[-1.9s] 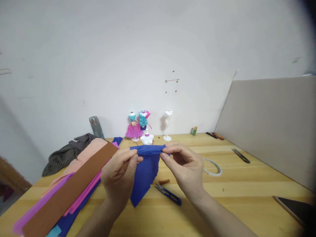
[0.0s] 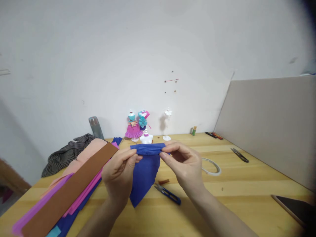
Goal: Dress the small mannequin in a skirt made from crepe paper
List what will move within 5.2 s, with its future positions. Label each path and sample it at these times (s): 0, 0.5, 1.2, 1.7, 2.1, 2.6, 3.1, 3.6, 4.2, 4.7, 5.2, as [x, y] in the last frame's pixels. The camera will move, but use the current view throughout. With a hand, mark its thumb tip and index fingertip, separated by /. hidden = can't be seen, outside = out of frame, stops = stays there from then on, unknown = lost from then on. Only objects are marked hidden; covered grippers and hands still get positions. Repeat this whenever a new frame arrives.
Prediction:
blue crepe paper strip: [145, 169] [144, 170] [144, 169] [144, 169] [144, 167] [146, 168] [146, 168] [146, 168] [146, 168] [147, 174] [146, 181]
left hand: [135, 154]/[137, 152] [132, 156]/[135, 154] [132, 155]/[136, 153] [132, 154]/[137, 153] [132, 152]/[135, 152] [133, 156]/[137, 156] [133, 155]/[137, 154] [132, 155]/[139, 153] [133, 156]/[138, 157] [132, 155]/[137, 159] [151, 162]/[149, 161]
right hand: [162, 152]/[163, 153] [160, 154]/[163, 157] [161, 153]/[158, 151] [163, 151]/[160, 153] [161, 151]/[160, 151] [162, 154]/[164, 156] [162, 153]/[158, 150] [163, 150]/[158, 152] [164, 151]/[160, 154] [160, 152]/[160, 158] [153, 159]/[153, 165]

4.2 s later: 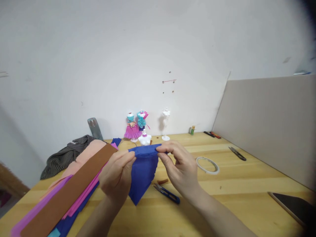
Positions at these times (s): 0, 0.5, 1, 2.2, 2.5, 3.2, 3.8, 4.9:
blue crepe paper strip: [144, 168] [144, 174] [144, 181] [139, 182] [138, 184] [128, 169] [129, 182] [124, 193]
left hand: [130, 156]/[135, 157] [129, 155]/[135, 159] [148, 162]/[147, 161] [142, 165]/[142, 170] [138, 164]/[139, 170] [128, 156]/[128, 139] [127, 188]/[133, 167] [122, 182]/[128, 184]
right hand: [161, 150]/[157, 153] [158, 152]/[157, 157] [151, 159]/[151, 164] [145, 171]/[143, 168] [146, 171]/[145, 171] [135, 161]/[136, 164] [133, 176]/[134, 184] [135, 182]/[133, 189]

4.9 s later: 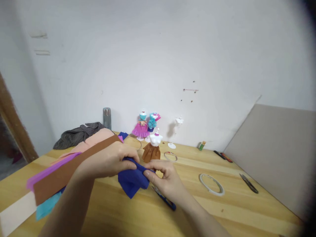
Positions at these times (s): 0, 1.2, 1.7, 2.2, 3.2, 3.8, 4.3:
blue crepe paper strip: [133, 176] hidden outside [162, 230] [155, 188] [157, 191] [155, 187]

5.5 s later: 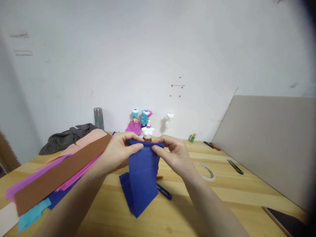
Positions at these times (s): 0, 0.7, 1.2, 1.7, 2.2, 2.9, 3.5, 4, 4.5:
blue crepe paper strip: [143, 170] [143, 168] [140, 165] [138, 162] [133, 164] [133, 162] [132, 158] [129, 157] [121, 153]
left hand: [144, 145]/[145, 143] [148, 147]/[145, 141] [147, 146]/[144, 130] [144, 144]/[145, 140] [142, 147]/[141, 146] [143, 149]/[141, 149] [139, 147]/[139, 146] [135, 146]/[135, 145] [123, 139]/[124, 140]
right hand: [153, 146]/[151, 147] [152, 144]/[150, 145] [151, 144]/[151, 147] [146, 144]/[148, 150] [140, 154]/[141, 155] [144, 155]/[147, 159] [177, 194]/[176, 198] unknown

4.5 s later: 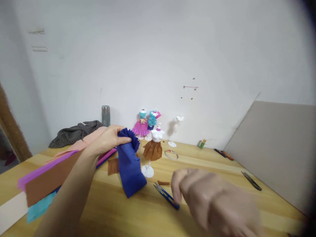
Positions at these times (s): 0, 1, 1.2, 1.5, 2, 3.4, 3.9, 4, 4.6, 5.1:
blue crepe paper strip: [129, 155] [138, 157] [138, 155] [138, 152] [138, 150] [141, 141] [141, 143] [141, 145] [141, 142] [143, 140]
left hand: [132, 141]/[133, 141] [148, 149]/[146, 147] [146, 144]/[144, 143] [145, 140]/[144, 134] [143, 139]/[145, 137] [147, 129]/[145, 132] [146, 134]/[141, 137] [146, 137]/[139, 139] [142, 133]/[137, 136] [144, 131]/[138, 134]
right hand: outside [149, 150]/[149, 155] [150, 151]/[152, 157] [153, 151]/[154, 159] [154, 153]/[153, 158] [157, 150]/[157, 154] [156, 151]/[156, 155] [155, 152]/[155, 156] [159, 148]/[159, 152] [162, 146]/[163, 152]

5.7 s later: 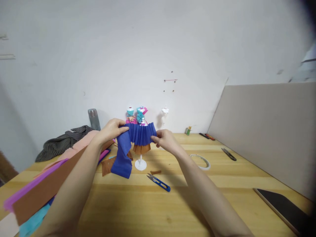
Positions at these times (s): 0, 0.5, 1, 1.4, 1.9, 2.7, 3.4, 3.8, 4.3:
right hand: [152, 137]/[154, 142] [151, 137]/[152, 141] [151, 137]/[152, 141] [151, 136]/[149, 137] [149, 136]/[148, 135] [150, 140]/[152, 143] stops

